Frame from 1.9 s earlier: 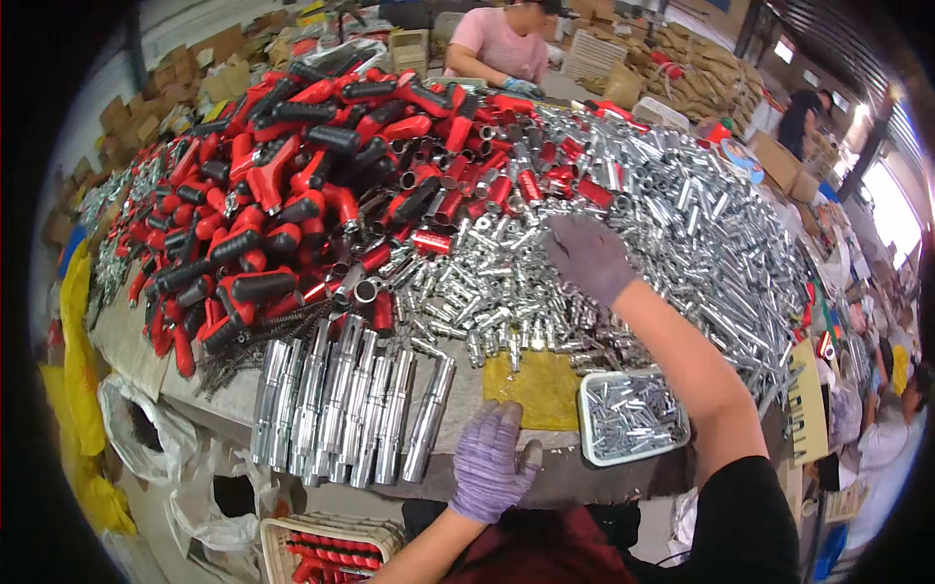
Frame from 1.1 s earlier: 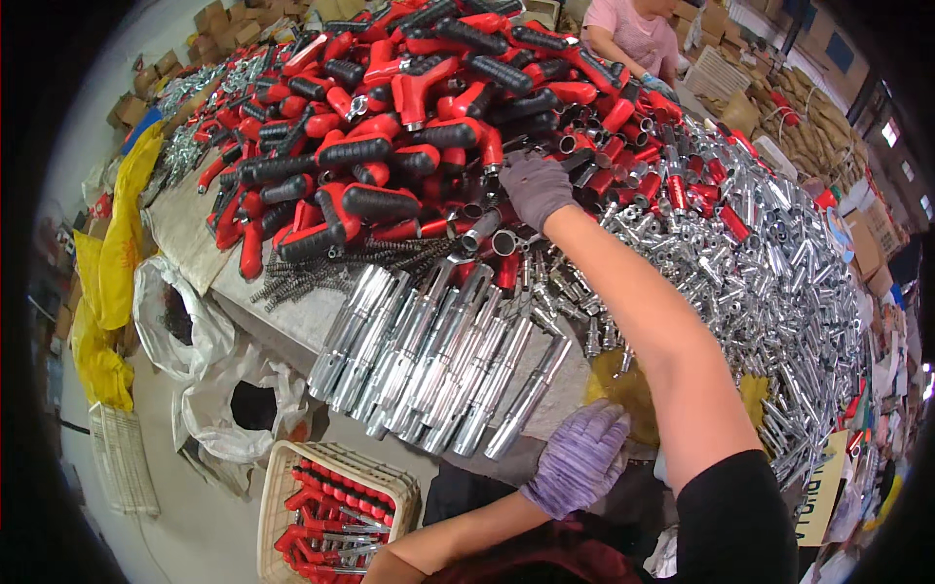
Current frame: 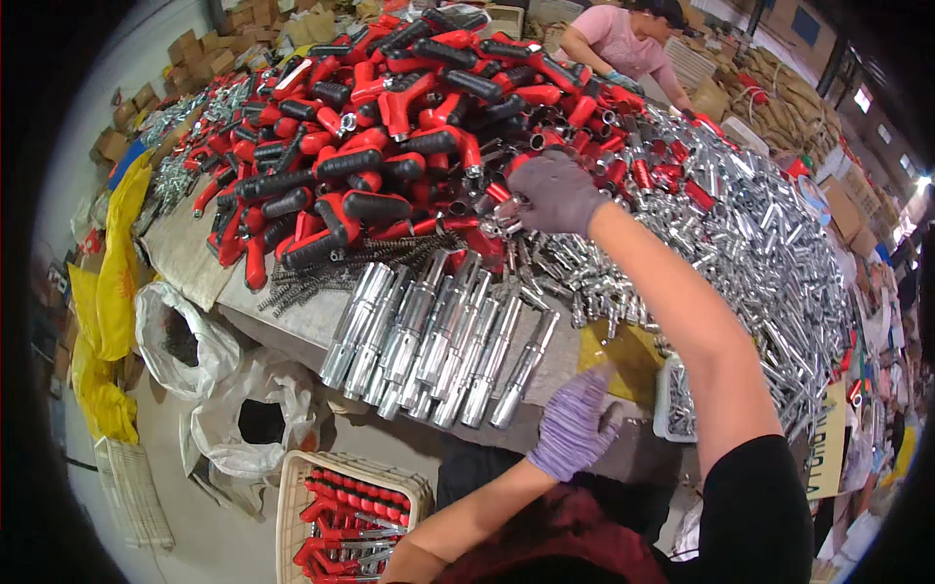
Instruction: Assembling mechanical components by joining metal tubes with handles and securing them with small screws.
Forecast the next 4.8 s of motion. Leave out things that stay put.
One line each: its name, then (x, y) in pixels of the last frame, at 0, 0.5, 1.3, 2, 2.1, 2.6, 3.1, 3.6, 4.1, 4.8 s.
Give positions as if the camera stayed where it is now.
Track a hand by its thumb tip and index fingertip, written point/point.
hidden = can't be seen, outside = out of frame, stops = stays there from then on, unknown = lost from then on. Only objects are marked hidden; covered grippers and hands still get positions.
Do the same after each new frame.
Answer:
short chrome sleeve: hidden (591, 401) (567, 398) (552, 517) (549, 516) (536, 491) (523, 497) hidden hidden hidden
slotted steel shaft: hidden hidden hidden (578, 504) (578, 505) (578, 513) (532, 519) (580, 525) (552, 501) (561, 508)
left hand: (617, 407)/(611, 367) (608, 412)/(598, 386) (585, 395)/(569, 391) (577, 517)/(575, 495) (574, 518)/(571, 495) (520, 468)/(540, 473) (513, 474)/(523, 479) (589, 540)/(583, 520) (539, 528)/(557, 522) (554, 532)/(557, 523)
right hand: (519, 214)/(526, 193) (666, 411)/(671, 396) (752, 372)/(757, 352) (586, 521)/(578, 518) (584, 521)/(576, 518) (582, 523)/(582, 516) (585, 524)/(582, 492) (578, 529)/(597, 511) (646, 282)/(655, 255) (594, 496)/(590, 483)

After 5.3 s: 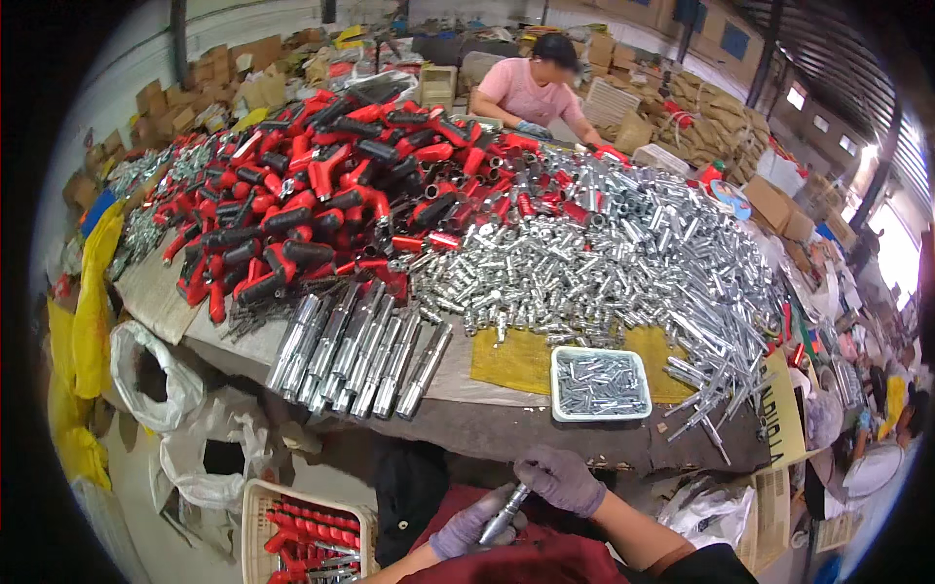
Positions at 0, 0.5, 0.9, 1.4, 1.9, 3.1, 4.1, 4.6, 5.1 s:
short chrome sleeve: (494, 529) hidden hidden hidden (468, 415) (478, 490) hidden hidden hidden
slotted steel shaft: (516, 499) (510, 398) (516, 408) (512, 415) (499, 396) (513, 431) hidden hidden hidden
long chrome tube: hidden hidden hidden hidden (567, 321) (603, 463) (551, 485) (542, 476) (518, 469)
left hand: (503, 490)/(523, 491) (497, 422)/(485, 402) (501, 431)/(493, 406) (499, 434)/(490, 419) (486, 418)/(477, 399) (485, 463)/(494, 457) (521, 502)/(547, 493) (531, 504)/(539, 499) (514, 489)/(522, 493)
right hand: (518, 474)/(521, 471) (466, 324)/(464, 300) (403, 212)/(403, 208) (402, 206)/(404, 206) (553, 335)/(537, 333) (616, 463)/(619, 439) (548, 457)/(544, 459) (585, 402)/(592, 394) (589, 397)/(590, 390)

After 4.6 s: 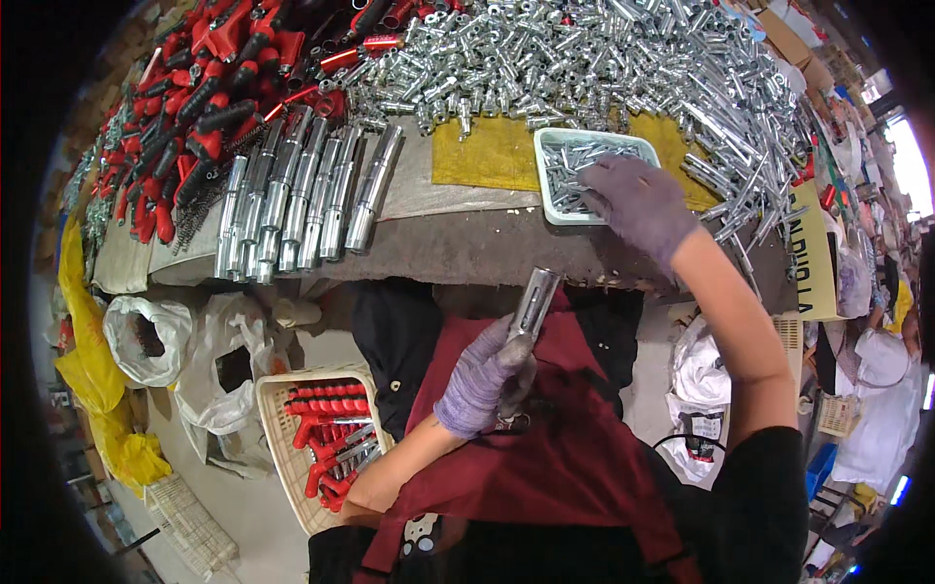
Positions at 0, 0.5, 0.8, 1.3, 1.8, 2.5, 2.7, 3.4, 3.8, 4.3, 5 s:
long chrome tube: (535, 304) (508, 296) (509, 298) (519, 326) (512, 348) (420, 146) (409, 138) (408, 136) (413, 149) (395, 165) (395, 165)
slotted steel shaft: hidden hidden hidden hidden hidden (699, 161) (688, 162) (684, 157) (682, 117) (585, 263) (580, 257)
left hand: (528, 343)/(540, 334) (503, 324)/(516, 327) (518, 330)/(522, 318) (529, 366)/(513, 316) (525, 364)/(530, 337) (429, 171)/(402, 157) (417, 163)/(394, 148) (463, 188)/(447, 150) (407, 193)/(391, 160) (563, 277)/(565, 244) (564, 280)/(578, 235)
right hand: (587, 199)/(595, 189) (590, 189)/(590, 180) (514, 307)/(520, 294) (517, 323)/(520, 290) (504, 326)/(512, 315) (699, 180)/(703, 174) (702, 177)/(703, 173) (693, 172)/(697, 156) (686, 133)/(693, 107) (594, 282)/(583, 281) (585, 258)/(572, 288)

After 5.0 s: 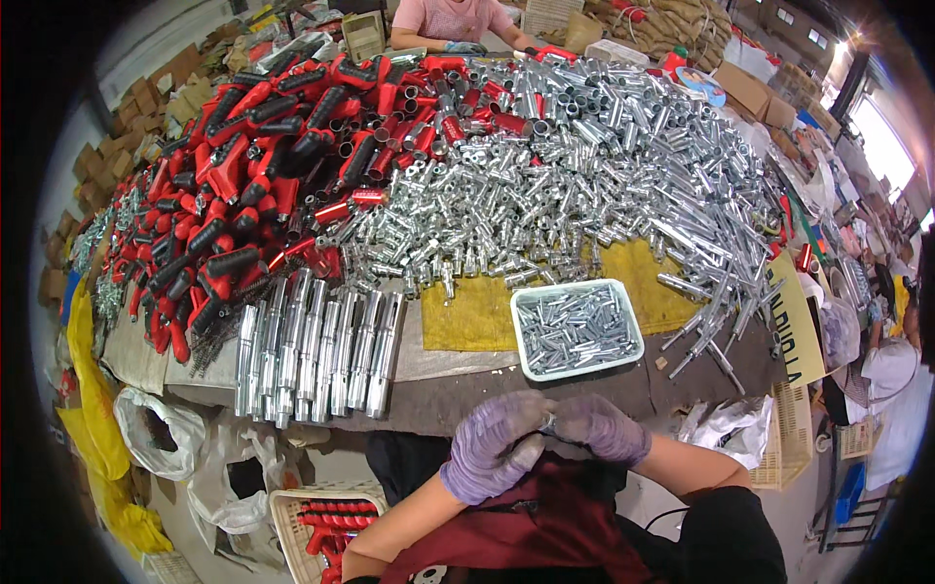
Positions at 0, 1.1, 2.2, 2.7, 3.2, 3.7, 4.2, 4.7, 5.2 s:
slotted steel shaft: (551, 423) (530, 354) (394, 423) (373, 419) (386, 434) (415, 416) (426, 381) (471, 360) (442, 347)
short chrome sleeve: hidden (494, 347) (410, 473) (398, 477) hidden hidden hidden (455, 395) hidden
left hand: (539, 441)/(546, 411) (494, 373)/(485, 341) (416, 463)/(430, 468) (374, 452)/(401, 438) (388, 467)/(415, 465) (416, 446)/(428, 439) (423, 408)/(421, 378) (465, 401)/(455, 373) (435, 392)/(430, 363)
right hand: (556, 422)/(550, 441) (538, 369)/(546, 344) (367, 353)/(395, 347) (370, 270)/(372, 247) (393, 208)/(402, 203) (393, 334)/(415, 331) (383, 352)/(400, 344) (363, 226)/(349, 225) (351, 153)/(359, 132)

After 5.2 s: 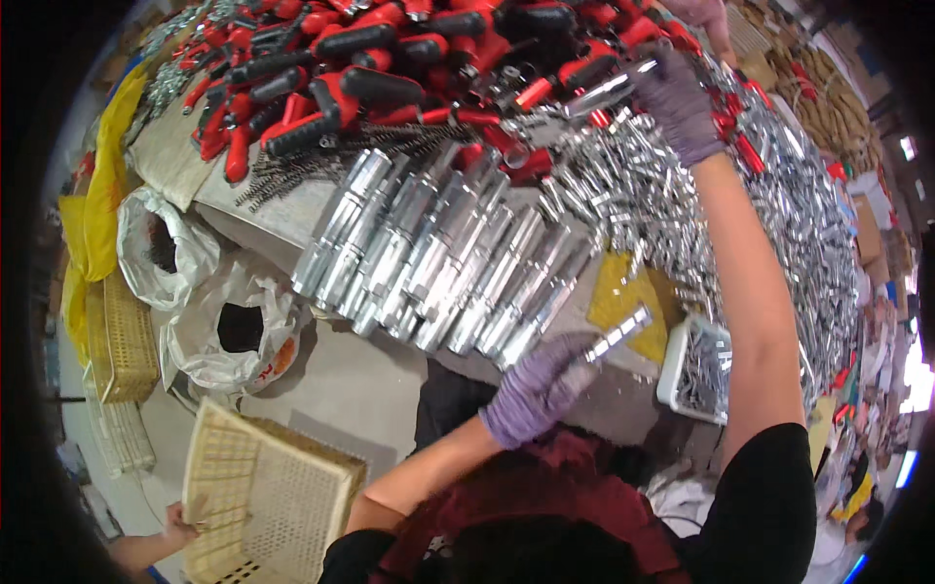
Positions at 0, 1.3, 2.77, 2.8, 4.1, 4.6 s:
long chrome tube: (606, 92) (618, 429) (599, 478) (601, 482) (443, 249) (491, 233)
left hand: (587, 376)/(589, 339) (620, 480)/(626, 448) (603, 499)/(609, 455) (601, 505)/(611, 461) (454, 318)/(459, 264) (477, 333)/(467, 288)
right hand: (626, 69)/(631, 52) (708, 363)/(704, 348) (621, 493)/(627, 465) (619, 496)/(624, 467) (715, 425)/(726, 403) (766, 373)/(769, 365)

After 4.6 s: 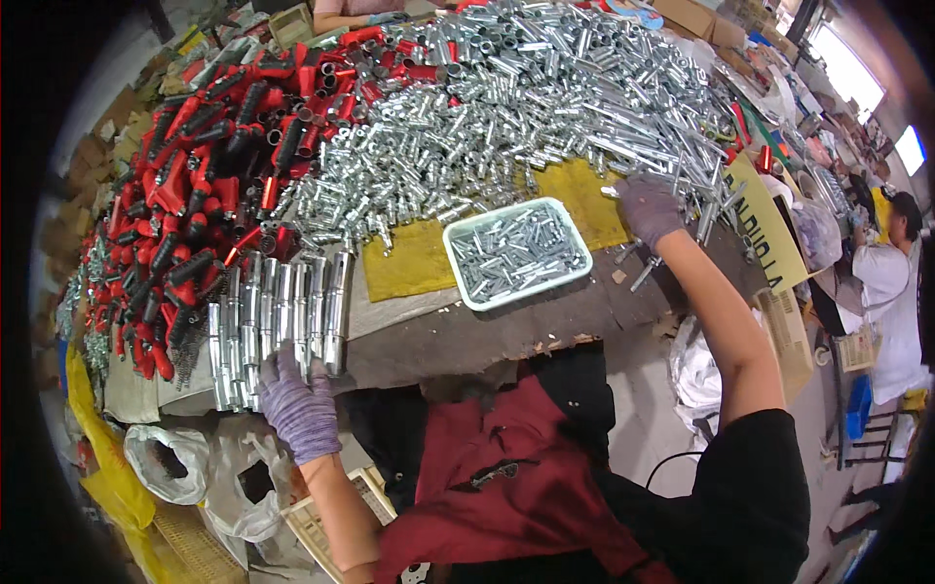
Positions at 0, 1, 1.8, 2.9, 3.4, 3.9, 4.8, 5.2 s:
slotted steel shaft: (614, 191) hidden (443, 315) (385, 347) (396, 311) (406, 272) (384, 276) (401, 312)
short chrome sleeve: hidden hidden (415, 338) (401, 404) (402, 358) (402, 316) (380, 316) (404, 373)
long chrome tube: hidden hidden hidden hidden hidden hidden (396, 109) (457, 221)
left hand: (313, 366)/(281, 343) (441, 331)/(428, 305) (418, 340)/(424, 316) (389, 393)/(418, 407) (398, 343)/(420, 339) (412, 310)/(389, 285) (394, 309)/(375, 288) (373, 342)/(405, 331)
right hand: (630, 200)/(630, 190) (620, 90)/(610, 77) (465, 306)/(452, 289) (398, 137)/(419, 115) (347, 252)/(351, 215) (260, 201)/(260, 186) (384, 145)/(386, 113) (453, 259)/(471, 225)

